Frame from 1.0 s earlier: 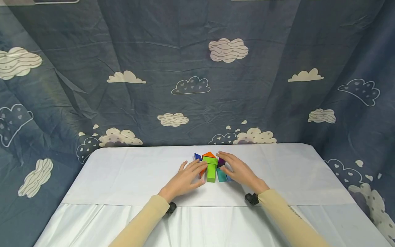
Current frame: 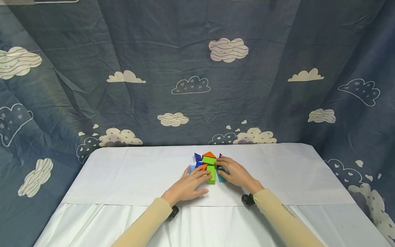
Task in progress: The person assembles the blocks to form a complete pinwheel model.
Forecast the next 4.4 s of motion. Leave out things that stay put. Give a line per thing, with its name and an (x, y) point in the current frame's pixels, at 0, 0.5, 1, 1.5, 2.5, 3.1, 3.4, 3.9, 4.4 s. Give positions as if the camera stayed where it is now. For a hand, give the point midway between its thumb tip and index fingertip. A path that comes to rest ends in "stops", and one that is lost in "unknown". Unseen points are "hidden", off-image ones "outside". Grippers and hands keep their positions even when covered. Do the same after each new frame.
green rectangular block: (212, 174) (211, 177) (211, 177) (211, 179) (213, 192) (214, 202) stops
green rectangular block: (209, 161) (210, 162) (210, 162) (210, 162) (213, 164) (214, 170) (215, 172) (216, 182) (213, 185)
left hand: (216, 182) (216, 179) (217, 177) (218, 178) (220, 190) (221, 201) (221, 203) (218, 209) (218, 209)
right hand: (221, 167) (220, 164) (219, 162) (218, 161) (222, 163) (223, 167) (224, 170) (225, 177) (222, 178)

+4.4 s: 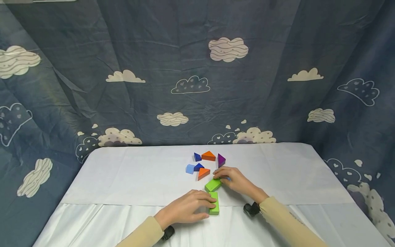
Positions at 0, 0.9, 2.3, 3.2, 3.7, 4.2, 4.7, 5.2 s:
teal triangular block: (221, 177) (221, 177) (221, 177) (221, 177) (221, 177) (221, 175) (222, 172) (225, 169)
left hand: (218, 209) (218, 209) (219, 211) (222, 203) stops
right hand: (222, 178) (218, 177) (217, 181) (229, 166) (227, 171) (224, 173) (227, 168) (232, 163)

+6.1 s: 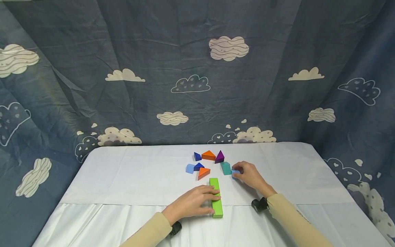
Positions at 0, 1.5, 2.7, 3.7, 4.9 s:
light blue triangular block: (236, 173) (232, 173) (222, 171) (213, 175) (211, 175)
right hand: (238, 170) (236, 171) (228, 168) (221, 173) (221, 173)

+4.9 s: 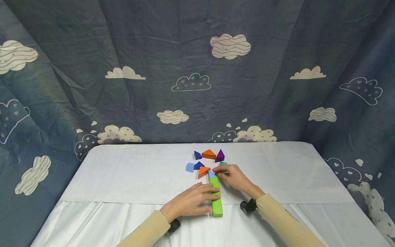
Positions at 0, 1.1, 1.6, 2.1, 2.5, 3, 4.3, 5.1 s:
light blue triangular block: (190, 167) (190, 164) (185, 163) (179, 161) stops
dark blue triangular block: (199, 165) (199, 163) (194, 162) (186, 161) stops
orange triangular block: (203, 171) (204, 170) (198, 168) (190, 167) stops
left hand: (223, 202) (209, 175) (203, 174) (196, 171) (211, 180) (219, 185) unknown
right hand: (221, 172) (231, 165) (231, 166) (230, 165) (230, 165) (230, 165) (231, 165) (228, 167)

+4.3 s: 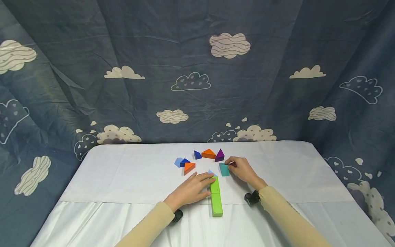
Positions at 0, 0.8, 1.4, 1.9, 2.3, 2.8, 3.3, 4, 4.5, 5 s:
right hand: (231, 164) (227, 166) (227, 167) (226, 167) (225, 169) (222, 170) (222, 171) (226, 168) (226, 165) (223, 159)

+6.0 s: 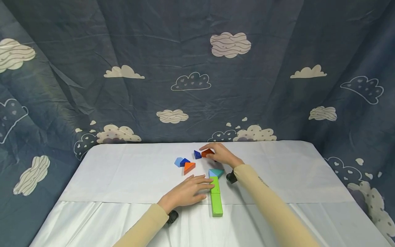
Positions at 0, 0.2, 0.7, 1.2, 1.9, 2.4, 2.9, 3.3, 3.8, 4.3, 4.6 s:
dark blue triangular block: (197, 155) (197, 155) (197, 155) (198, 155) (202, 156) (205, 155) (210, 152) (212, 147) (215, 149) (218, 156) (219, 159)
orange triangular block: (207, 153) (207, 153) (207, 153) (207, 153) (210, 156) (212, 155) (218, 164) (219, 159) stops
right hand: (209, 152) (207, 154) (206, 155) (205, 156) (208, 158) (209, 157) (213, 153) (214, 147) (219, 148) (223, 155) (223, 157)

